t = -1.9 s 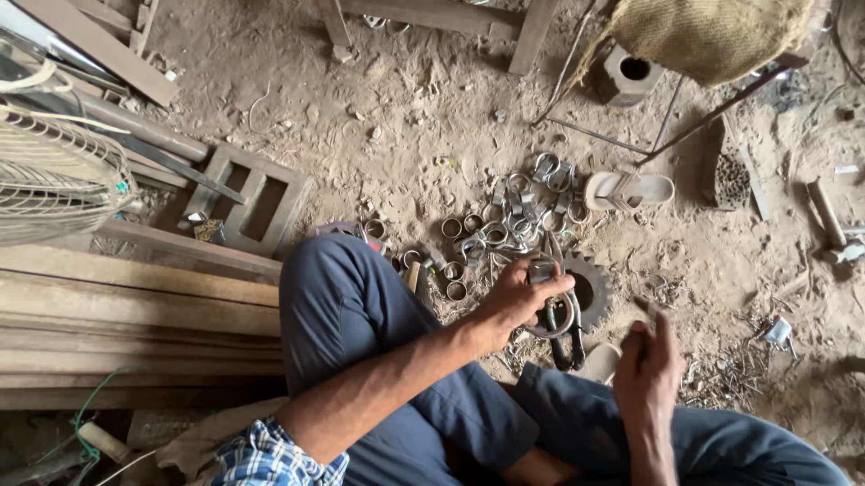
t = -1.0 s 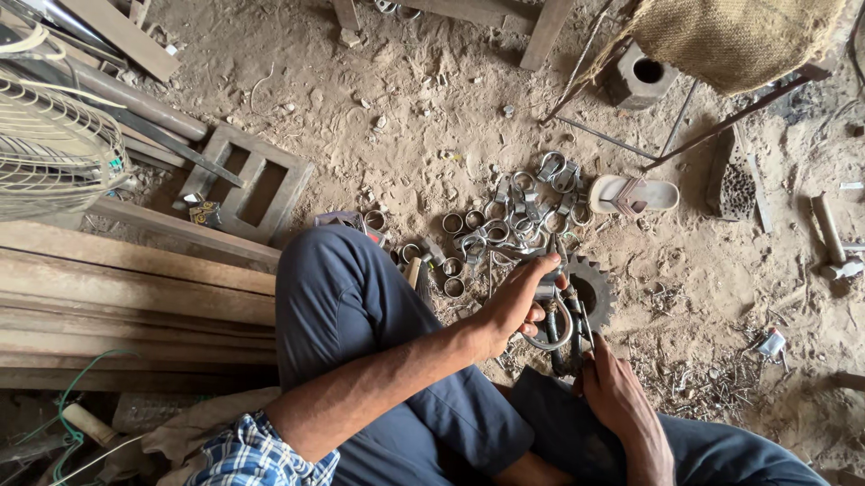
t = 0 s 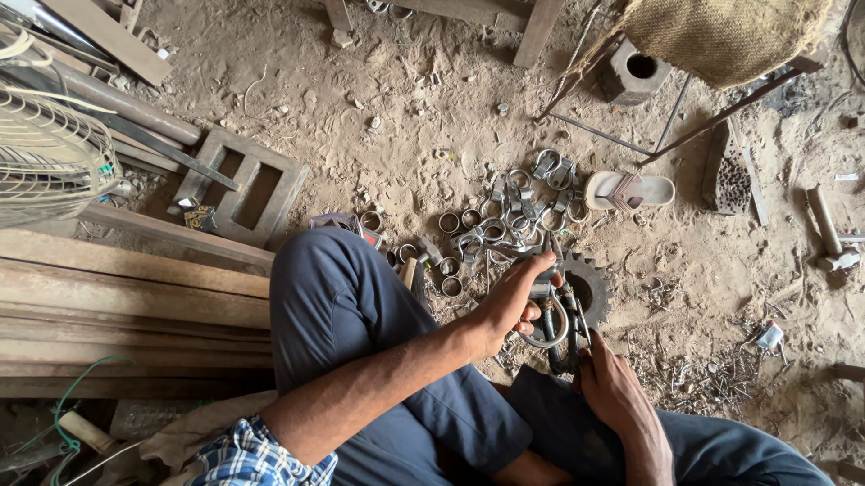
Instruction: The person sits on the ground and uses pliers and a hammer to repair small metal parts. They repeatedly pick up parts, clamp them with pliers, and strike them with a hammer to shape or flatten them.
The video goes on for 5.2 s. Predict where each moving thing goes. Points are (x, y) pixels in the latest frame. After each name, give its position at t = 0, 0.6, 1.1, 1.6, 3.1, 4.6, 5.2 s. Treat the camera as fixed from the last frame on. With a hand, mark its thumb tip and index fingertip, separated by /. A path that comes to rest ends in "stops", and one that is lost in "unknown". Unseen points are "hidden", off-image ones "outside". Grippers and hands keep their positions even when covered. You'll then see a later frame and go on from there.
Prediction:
metal ring clamp with flat bracket: (543, 301) (543, 301) (543, 300) (544, 300) (556, 334) (560, 336) (555, 394)
small open-end wrench: (582, 323) (583, 323) (583, 323) (584, 323) (616, 352) (641, 350) (604, 381)
left hand: (547, 258)/(553, 285) (548, 257)/(554, 287) (549, 258)/(554, 286) (548, 258)/(556, 287) (563, 290)/(577, 325) (573, 296)/(576, 337) (588, 366)/(569, 401)
right hand: (584, 357)/(587, 333) (585, 357)/(589, 332) (585, 357)/(590, 332) (585, 359)/(590, 333) (639, 367)/(648, 352) (652, 365)/(660, 361) (617, 395)/(620, 367)

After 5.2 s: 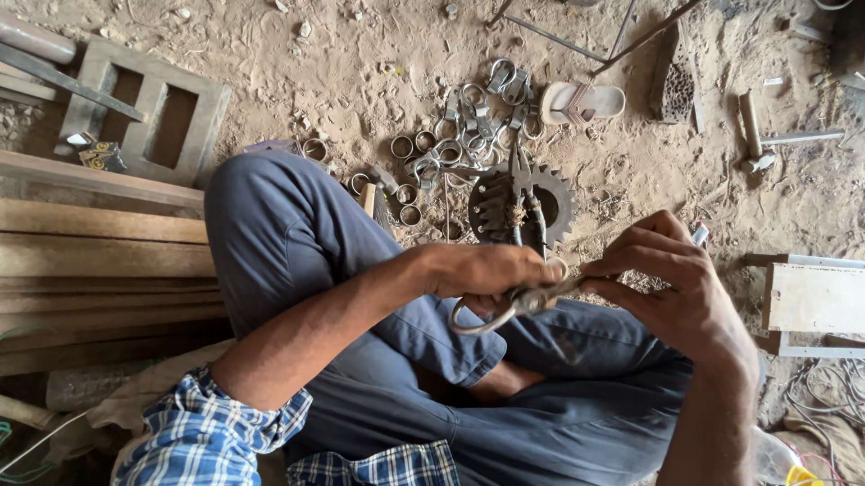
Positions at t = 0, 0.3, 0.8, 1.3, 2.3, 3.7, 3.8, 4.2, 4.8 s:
metal ring clamp with flat bracket: (524, 302) (536, 271) (542, 239) (526, 182) (545, 215) (528, 204) (528, 202) (529, 201) (452, 134)
small open-end wrench: (573, 283) (583, 268) (570, 262) (592, 221) (583, 232) (571, 228) (569, 226) (568, 229) (581, 229)
left hand: (555, 272)/(537, 307) (549, 232)/(540, 273) (537, 202)/(525, 241) (543, 208)/(533, 197) (553, 225)/(540, 188) (546, 220)/(529, 199) (547, 219)/(534, 195) (546, 218)/(531, 199) (479, 141)/(466, 163)
right hand: (585, 295)/(588, 269) (587, 273)/(602, 261) (579, 271)/(581, 267) (595, 242)/(595, 229) (584, 242)/(586, 226) (573, 236)/(577, 223) (573, 236)/(577, 222) (575, 235)/(576, 225) (598, 238)/(584, 224)

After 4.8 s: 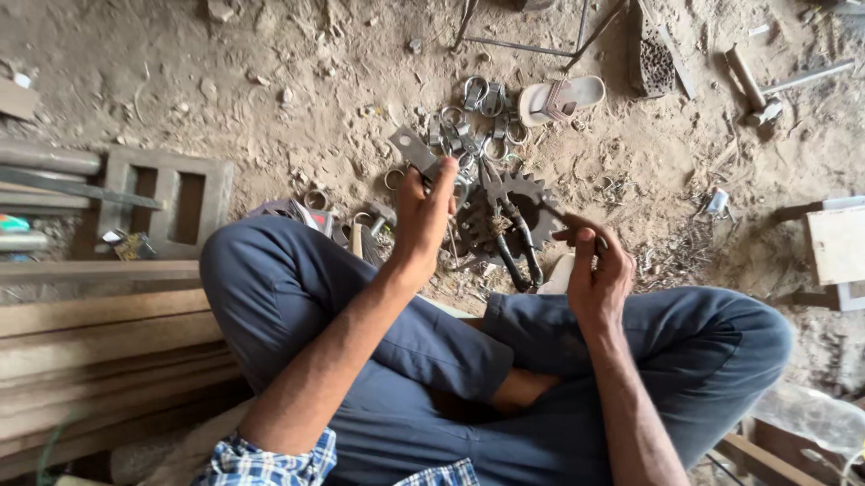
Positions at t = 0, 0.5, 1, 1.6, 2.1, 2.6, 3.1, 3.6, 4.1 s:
metal ring clamp with flat bracket: (423, 161) (435, 166) (450, 167) (459, 171) (465, 166) (469, 165) (464, 165) (469, 168) (475, 184)
small open-end wrench: (570, 223) (574, 219) (578, 216) (577, 216) (577, 216) (575, 215) (574, 220) (576, 218) (603, 224)
left hand: (448, 162)/(444, 184) (461, 170)/(456, 185) (481, 182)/(469, 175) (494, 189)/(485, 186) (489, 189)/(479, 170) (476, 190)/(477, 163) (474, 188)/(475, 164) (480, 192)/(478, 174) (495, 199)/(491, 189)
right hand: (588, 228)/(573, 216) (594, 225)/(581, 214) (597, 222)/(585, 213) (594, 221)/(584, 212) (593, 222)/(582, 213) (592, 219)/(583, 210) (595, 223)/(582, 215) (605, 224)/(594, 219) (621, 223)/(612, 221)

